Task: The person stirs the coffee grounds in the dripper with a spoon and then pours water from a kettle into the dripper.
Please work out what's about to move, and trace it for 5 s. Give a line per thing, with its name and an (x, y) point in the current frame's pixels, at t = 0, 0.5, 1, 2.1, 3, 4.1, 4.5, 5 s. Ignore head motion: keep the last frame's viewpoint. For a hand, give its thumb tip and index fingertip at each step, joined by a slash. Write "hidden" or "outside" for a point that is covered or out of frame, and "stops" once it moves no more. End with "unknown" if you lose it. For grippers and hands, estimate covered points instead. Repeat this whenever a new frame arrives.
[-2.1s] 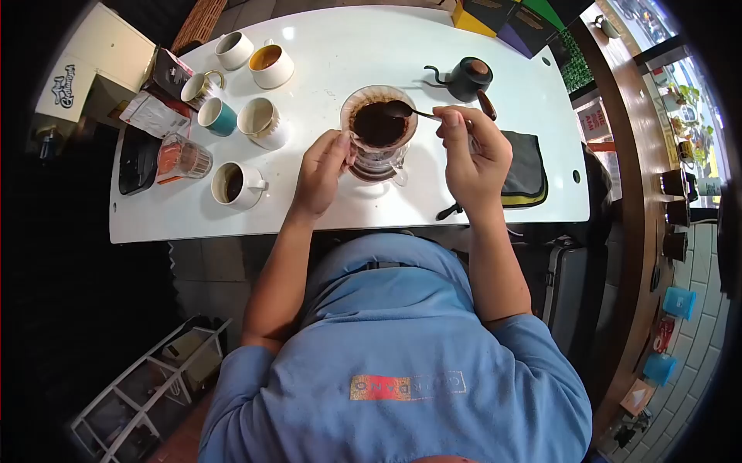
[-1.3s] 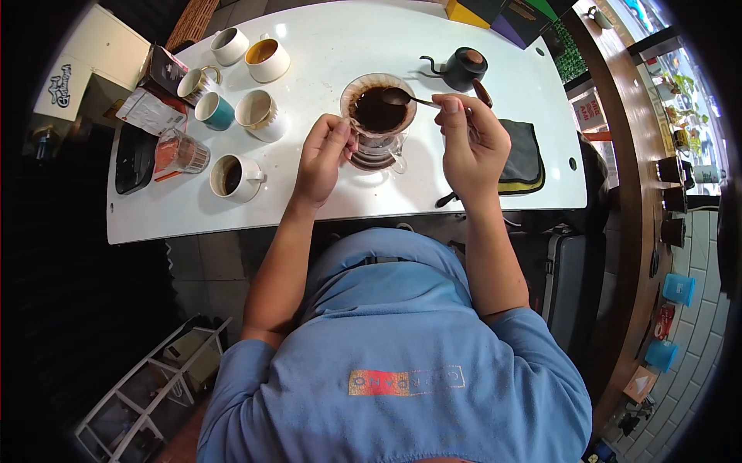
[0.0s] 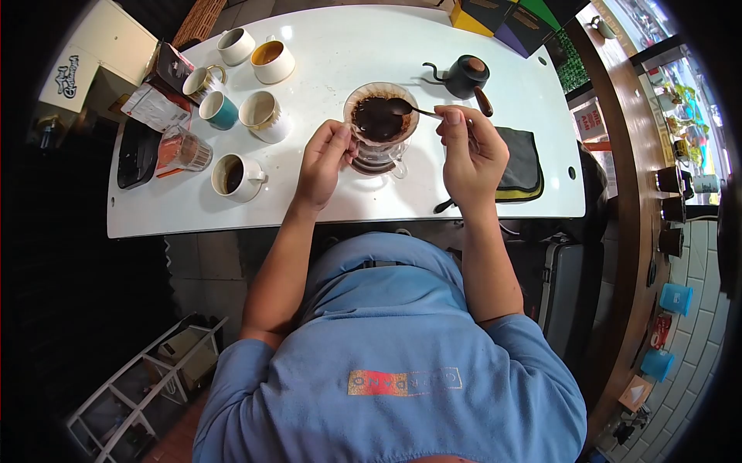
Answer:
right hand: (446, 113)/(440, 111) (449, 118)/(443, 115) (450, 119)/(443, 116) (446, 122)/(439, 119) (458, 117)/(448, 116) stops

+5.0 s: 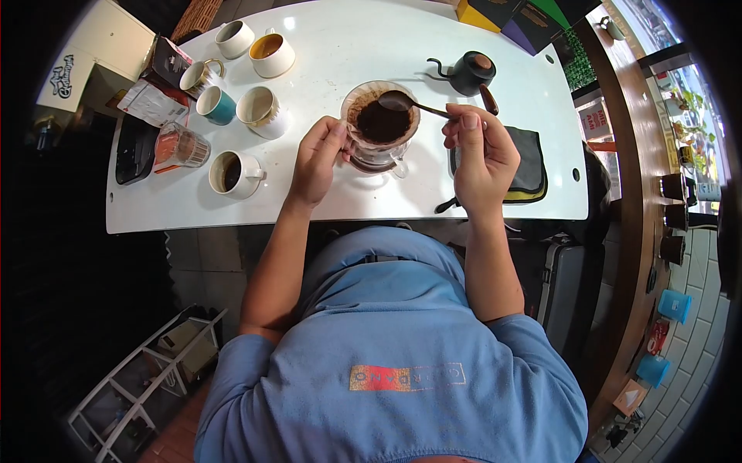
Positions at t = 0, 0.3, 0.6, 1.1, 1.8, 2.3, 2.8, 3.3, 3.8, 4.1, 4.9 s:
dark metal spoon: (427, 108) (428, 104) (425, 105) (429, 108) (431, 104) (425, 103) (423, 102) (426, 98) (430, 100) (428, 102) (406, 125)
right hand: (467, 116)/(449, 109) (467, 111)/(450, 105) (465, 111)/(448, 105) (467, 113)/(450, 106) (471, 106)/(453, 101) (470, 104)/(452, 99) (470, 104)/(450, 98) (473, 100)/(452, 95) (478, 100)/(458, 96) (461, 108)/(447, 104) (428, 137)/(422, 135)

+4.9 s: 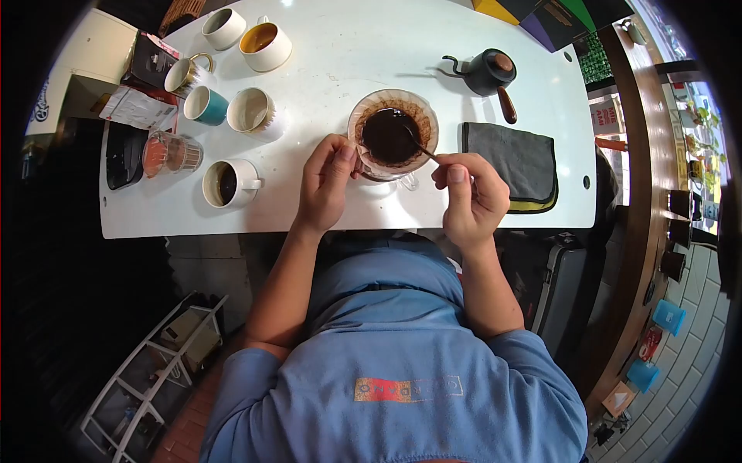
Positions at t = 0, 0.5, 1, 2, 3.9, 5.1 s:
dark metal spoon: (423, 149) (432, 149) (438, 146) (446, 153) (462, 149) (470, 157)
right hand: (447, 166)/(440, 163) (486, 170)/(462, 160) (490, 177)/(469, 164) (490, 175)/(471, 156) (509, 176)/(493, 153) (519, 183)/(500, 159)

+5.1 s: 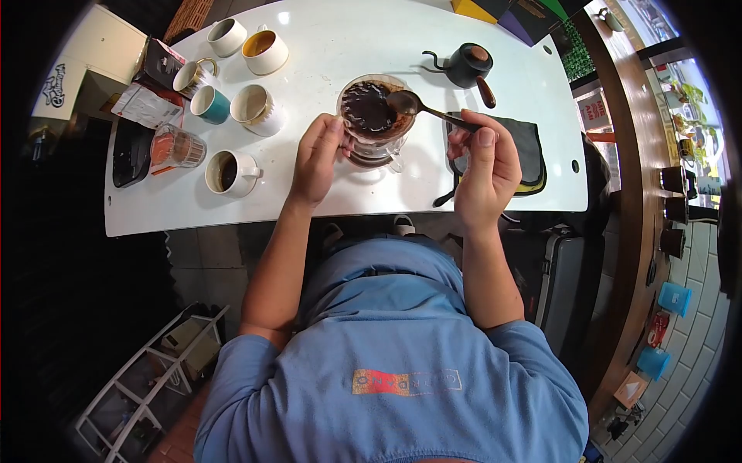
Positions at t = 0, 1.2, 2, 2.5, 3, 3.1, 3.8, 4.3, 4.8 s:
dark metal spoon: (438, 113) (435, 110) (445, 101) (451, 100) (447, 101) (442, 102) (417, 110) (424, 103) (418, 104)
right hand: (485, 130)/(466, 114) (484, 128)/(463, 111) (498, 127)/(477, 107) (507, 126)/(486, 106) (502, 126)/(481, 106) (493, 126)/(473, 108) (458, 128)/(440, 117) (468, 125)/(449, 111) (470, 122)/(446, 107)

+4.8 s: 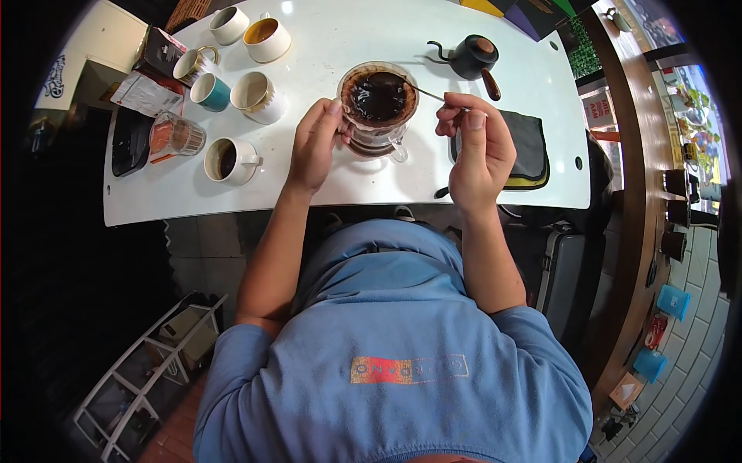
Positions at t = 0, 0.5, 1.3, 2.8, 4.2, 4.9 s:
right hand: (476, 112)/(451, 95) (482, 113)/(456, 95) (484, 115)/(460, 97) (473, 117)/(452, 100) (450, 112)/(435, 103) (448, 99)/(433, 103)

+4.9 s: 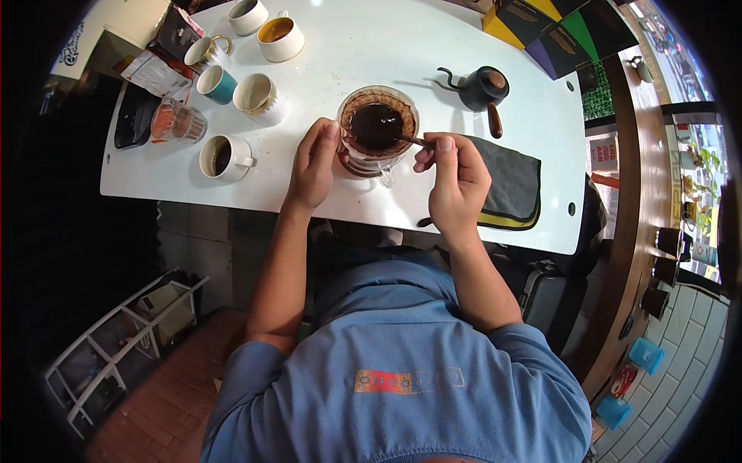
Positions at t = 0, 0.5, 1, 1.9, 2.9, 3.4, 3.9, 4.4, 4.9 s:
dark metal spoon: (412, 140) (404, 142) (412, 125) (421, 121) (436, 122) (436, 121) (436, 122) (432, 121) (427, 123)
right hand: (441, 140)/(426, 141) (426, 152)/(424, 151) (442, 142)/(434, 139) (461, 140)/(445, 133) (478, 143)/(463, 136) (478, 142)/(462, 132) (480, 144)/(463, 133) (476, 142)/(459, 133) (473, 145)/(456, 135)

